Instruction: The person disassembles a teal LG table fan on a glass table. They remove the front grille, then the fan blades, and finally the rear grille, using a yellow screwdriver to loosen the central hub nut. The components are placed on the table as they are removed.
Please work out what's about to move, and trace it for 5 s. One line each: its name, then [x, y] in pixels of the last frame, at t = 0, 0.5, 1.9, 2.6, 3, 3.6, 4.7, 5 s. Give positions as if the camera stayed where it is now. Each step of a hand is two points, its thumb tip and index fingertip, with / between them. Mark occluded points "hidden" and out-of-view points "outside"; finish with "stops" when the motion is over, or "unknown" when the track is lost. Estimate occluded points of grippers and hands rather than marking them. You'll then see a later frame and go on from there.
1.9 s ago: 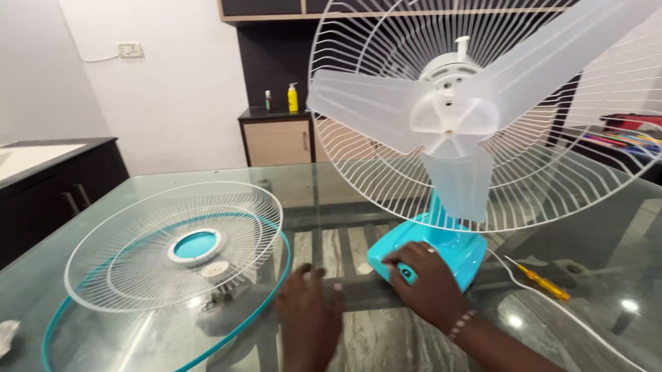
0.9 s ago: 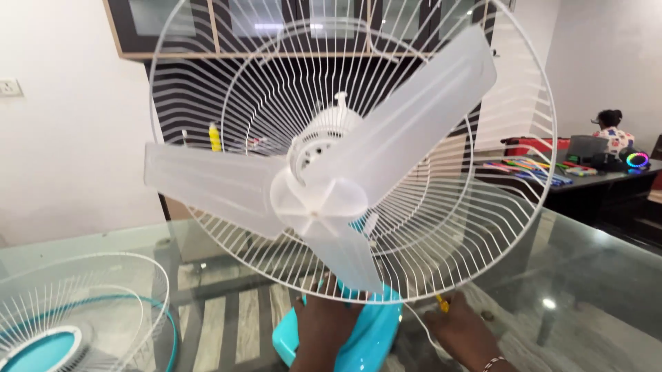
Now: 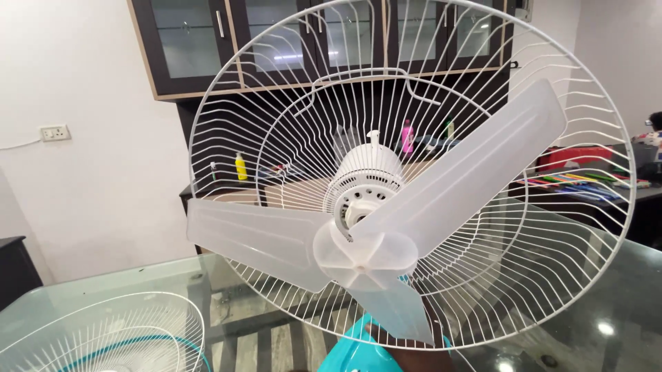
teal table fan with white rear grille: [378, 253] [372, 243] [359, 245] [349, 269] [344, 279] [330, 288] [326, 291] [316, 287]
translucent three-blade propeller: [363, 258] [356, 245] [370, 180] [314, 206] [297, 219] [272, 239] [279, 235] [269, 231]
yellow screwdriver: hidden hidden hidden hidden hidden hidden [414, 230] [307, 251]
white plastic grille lock nut: hidden hidden hidden hidden hidden [298, 272] [294, 261] [286, 255]
left hand: [329, 367]/[313, 358] [353, 310]/[304, 292] [273, 311]/[221, 291] [278, 341]/[228, 338] [273, 346]/[226, 345] [276, 352]/[230, 351] [273, 323]/[247, 343] [270, 321]/[238, 341]
right hand: [391, 316]/[394, 302] [375, 319]/[378, 302] [431, 318]/[424, 318] [446, 322]/[434, 326] [440, 335]/[416, 319] [422, 332]/[418, 318] [409, 249]/[425, 240] [320, 264]/[331, 229]

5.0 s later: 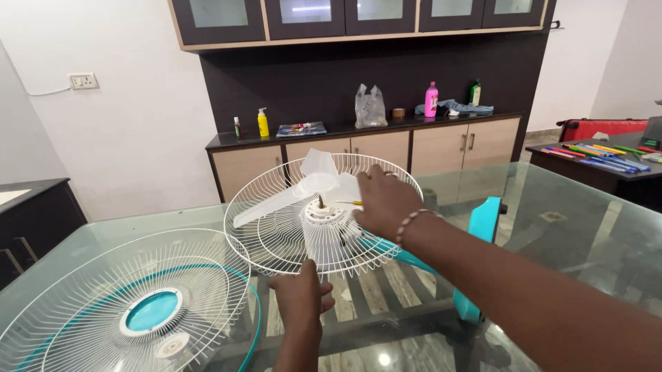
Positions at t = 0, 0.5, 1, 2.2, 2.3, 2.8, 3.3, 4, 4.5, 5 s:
translucent three-blade propeller: [319, 184] [323, 187] [321, 191] [332, 197] [331, 199] [326, 206] [311, 180] [222, 233] [158, 295] [156, 331]
yellow screwdriver: [355, 203] [355, 210] [354, 204] [365, 212] [363, 212] [353, 223] [354, 227] [352, 216] [274, 206] [202, 294]
left hand: [311, 264]/[280, 280] [320, 257]/[303, 288] [289, 239]/[262, 263] [325, 209]/[310, 234] [324, 205]/[316, 224] [311, 209]/[317, 217] [298, 183]/[303, 189] [205, 237]/[214, 246] [132, 306]/[142, 315] [135, 338]/[141, 345]
right hand: [358, 217]/[369, 187] [368, 207]/[365, 184] [369, 199]/[367, 188] [377, 210]/[361, 196] [372, 212]/[358, 197] [367, 243]/[347, 227] [371, 241]/[350, 227] [365, 223]/[350, 217] [289, 210]/[276, 204] [217, 290]/[196, 278]

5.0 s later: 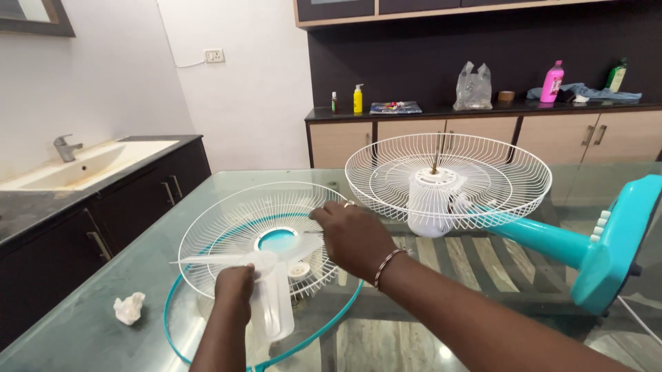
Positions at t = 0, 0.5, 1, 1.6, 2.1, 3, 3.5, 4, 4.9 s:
teal table fan with white rear grille: [463, 207] [463, 207] [463, 207] [463, 207] [469, 211] [470, 218] [482, 225] [479, 224] [503, 207]
translucent three-blade propeller: [265, 263] [274, 269] [286, 259] [326, 234] stops
yellow screwdriver: [319, 231] [311, 269] [345, 263] [424, 272] hidden hidden hidden hidden [536, 289]
white plastic grille lock nut: [434, 174] [434, 174] [434, 174] [434, 174] [434, 174] [444, 179] [449, 198] [438, 198] [462, 182]
left hand: [252, 264]/[254, 271] [268, 280]/[257, 283] [301, 270]/[293, 260] [413, 278]/[407, 260] [468, 262]/[474, 227] [427, 225]/[395, 206] [441, 240]/[422, 213] [452, 251]/[438, 227] [485, 289]/[461, 300]
right hand: [331, 230]/[315, 218] [312, 277]/[313, 265] [352, 275]/[343, 254] [438, 271]/[427, 259] [522, 261]/[517, 224] [552, 263]/[539, 230] [589, 269]/[566, 240] [521, 302]/[506, 289] [578, 195]/[578, 200]

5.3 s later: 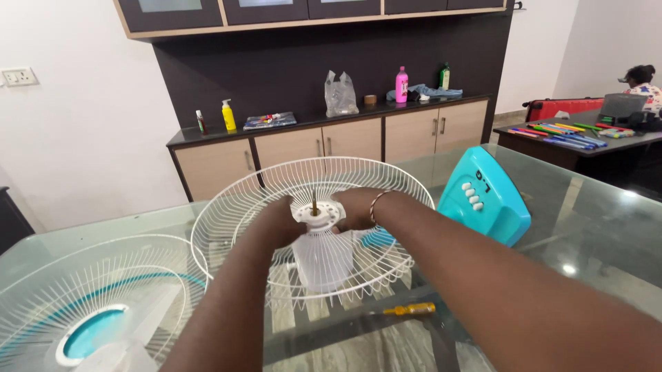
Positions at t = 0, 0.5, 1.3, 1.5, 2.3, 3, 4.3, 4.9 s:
white plastic grille lock nut: [316, 214] [322, 220] [332, 223] [324, 219] stops
left hand: [306, 226]/[288, 196] [324, 233]/[316, 215] [336, 223]/[310, 216] [320, 236]/[310, 222] [332, 233]/[298, 227] [333, 238]/[305, 220] [338, 227]/[311, 217] [325, 234]/[300, 229]

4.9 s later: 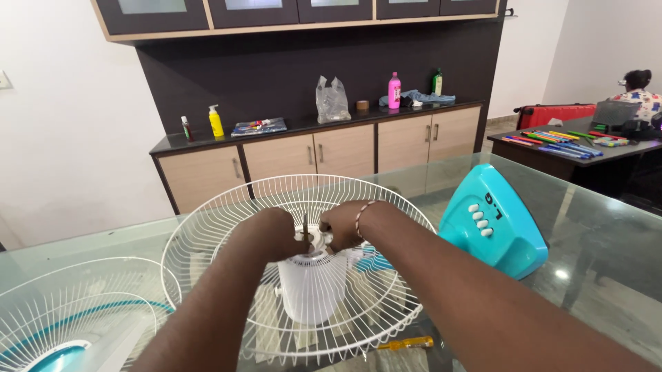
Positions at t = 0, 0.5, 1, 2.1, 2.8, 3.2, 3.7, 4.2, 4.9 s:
white plastic grille lock nut: [309, 237] [306, 237] [314, 238] [313, 236] [312, 240] [314, 239] [314, 241] [291, 246] [294, 246]
left hand: [309, 251]/[282, 245] [313, 260]/[293, 231] [319, 249]/[299, 219] [306, 229]/[284, 237] [305, 230]/[290, 238] [310, 223]/[288, 212] [298, 231]/[292, 230] [281, 267]/[283, 242] [286, 270]/[287, 242]
right hand: [332, 257]/[328, 231] [330, 259]/[325, 232] [330, 261]/[324, 233] [328, 258]/[326, 242] [326, 260]/[321, 237] [327, 260]/[327, 242] [326, 256]/[320, 238] [295, 270]/[307, 241] [306, 264]/[306, 239]

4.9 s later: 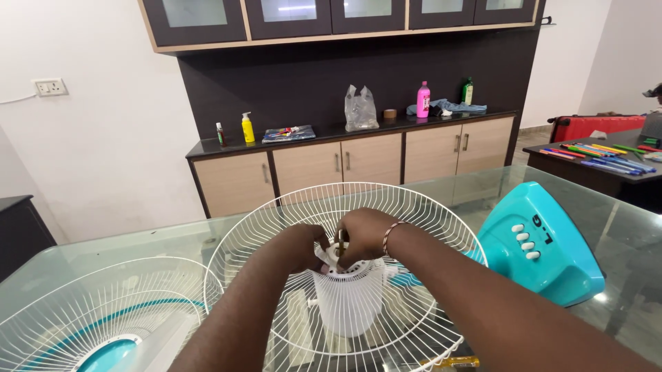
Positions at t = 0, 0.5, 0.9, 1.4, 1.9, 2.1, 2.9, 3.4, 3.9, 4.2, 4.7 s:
white plastic grille lock nut: [333, 253] [334, 246] [333, 250] [332, 251] [332, 248] [336, 247] [336, 237] [320, 226] [202, 257] [127, 340] outside
left hand: [325, 277]/[325, 249] [322, 272]/[320, 257] [320, 274]/[324, 247] [317, 273]/[323, 247] [329, 271]/[328, 246] [325, 271]/[320, 246] [334, 261]/[327, 229] [314, 228]/[310, 224] [190, 257]/[189, 254] [118, 339]/[113, 347] outside
right hand: [347, 273]/[346, 247] [336, 261]/[355, 245] [338, 264]/[350, 243] [341, 268]/[351, 239] [341, 270]/[338, 237] [343, 263]/[329, 225] [343, 256]/[330, 225] [340, 247]/[336, 215] [272, 248]/[272, 217] [229, 288]/[227, 257] [250, 301]/[248, 270]

